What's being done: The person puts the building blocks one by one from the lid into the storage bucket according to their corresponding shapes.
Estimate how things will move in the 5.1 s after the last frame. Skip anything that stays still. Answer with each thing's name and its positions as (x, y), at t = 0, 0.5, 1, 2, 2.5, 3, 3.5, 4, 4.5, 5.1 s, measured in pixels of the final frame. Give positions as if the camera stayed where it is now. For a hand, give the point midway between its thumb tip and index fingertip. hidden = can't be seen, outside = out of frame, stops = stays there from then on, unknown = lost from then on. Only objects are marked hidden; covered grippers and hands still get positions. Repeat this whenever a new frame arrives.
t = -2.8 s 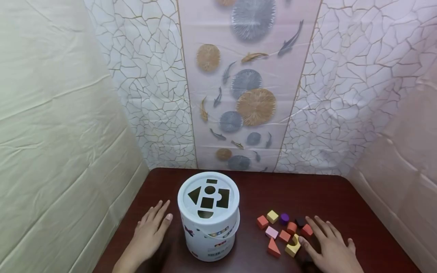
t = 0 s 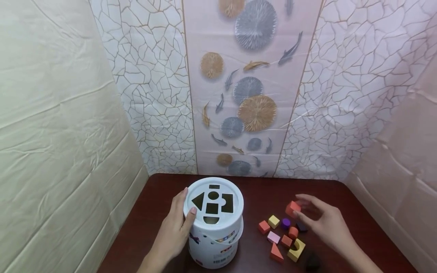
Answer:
red cube block: (293, 209) (269, 200) (254, 194) (216, 194) (211, 203) hidden hidden hidden hidden hidden
right hand: (298, 204) (275, 194) (261, 187) (221, 188) (217, 197) (217, 202) (232, 200) (254, 202) (274, 207) (291, 223)

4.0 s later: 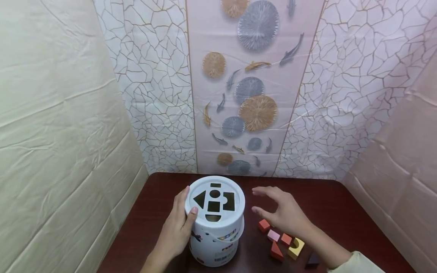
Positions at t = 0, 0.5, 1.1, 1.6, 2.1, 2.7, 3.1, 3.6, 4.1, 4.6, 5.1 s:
dark triangular block: (312, 261) (312, 261) (312, 261) (312, 261) (312, 261) (311, 260) (312, 260) (306, 241) (286, 222) (268, 207) (250, 200)
right hand: (256, 200) (275, 206) (292, 222) (304, 244) (309, 257) (310, 262) (313, 261) (308, 240) (292, 218) (273, 204) (256, 198)

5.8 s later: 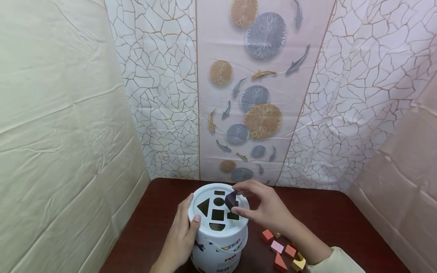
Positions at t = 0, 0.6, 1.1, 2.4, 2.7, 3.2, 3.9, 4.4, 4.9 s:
dark triangular block: (231, 201) (216, 201) (206, 204) hidden hidden hidden hidden hidden hidden
right hand: (237, 198) (221, 199) (213, 201) (213, 202) (224, 202) (250, 201) (263, 205) (272, 210) (282, 218)

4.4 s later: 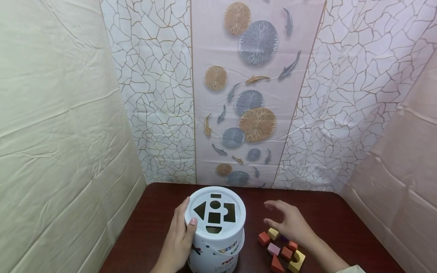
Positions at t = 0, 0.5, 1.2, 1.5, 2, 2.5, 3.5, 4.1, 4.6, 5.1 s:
purple cylinder block: (284, 238) (284, 238) (286, 234) (286, 233) (286, 230) (282, 222) (273, 217) (262, 212) (255, 210) (242, 206)
right hand: (268, 211) (277, 219) (284, 235) (285, 234) (284, 230) (282, 221) (274, 210) (263, 204) (259, 201) (247, 199)

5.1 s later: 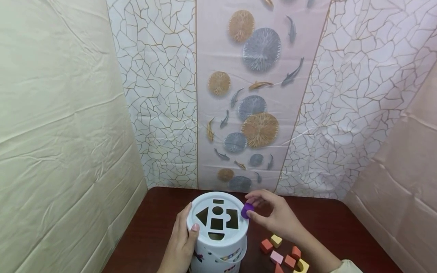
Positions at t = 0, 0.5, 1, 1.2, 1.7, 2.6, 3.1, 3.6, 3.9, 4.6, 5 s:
purple cylinder block: (247, 211) (235, 208) (226, 205) (222, 205) (218, 208) hidden hidden hidden hidden hidden hidden
right hand: (250, 204) (238, 202) (229, 199) (225, 199) (221, 203) (220, 204) (225, 205) (240, 206) (249, 208) (267, 217) (277, 226)

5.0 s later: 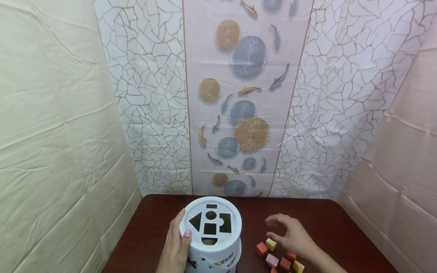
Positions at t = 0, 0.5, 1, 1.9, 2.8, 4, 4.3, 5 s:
yellow arch block: (298, 268) (298, 268) (299, 265) (301, 261) (273, 233) (253, 222) (243, 217) (230, 219)
right hand: (270, 228) (287, 250) (297, 260) (298, 259) (277, 230) (257, 214) (248, 211) (234, 212)

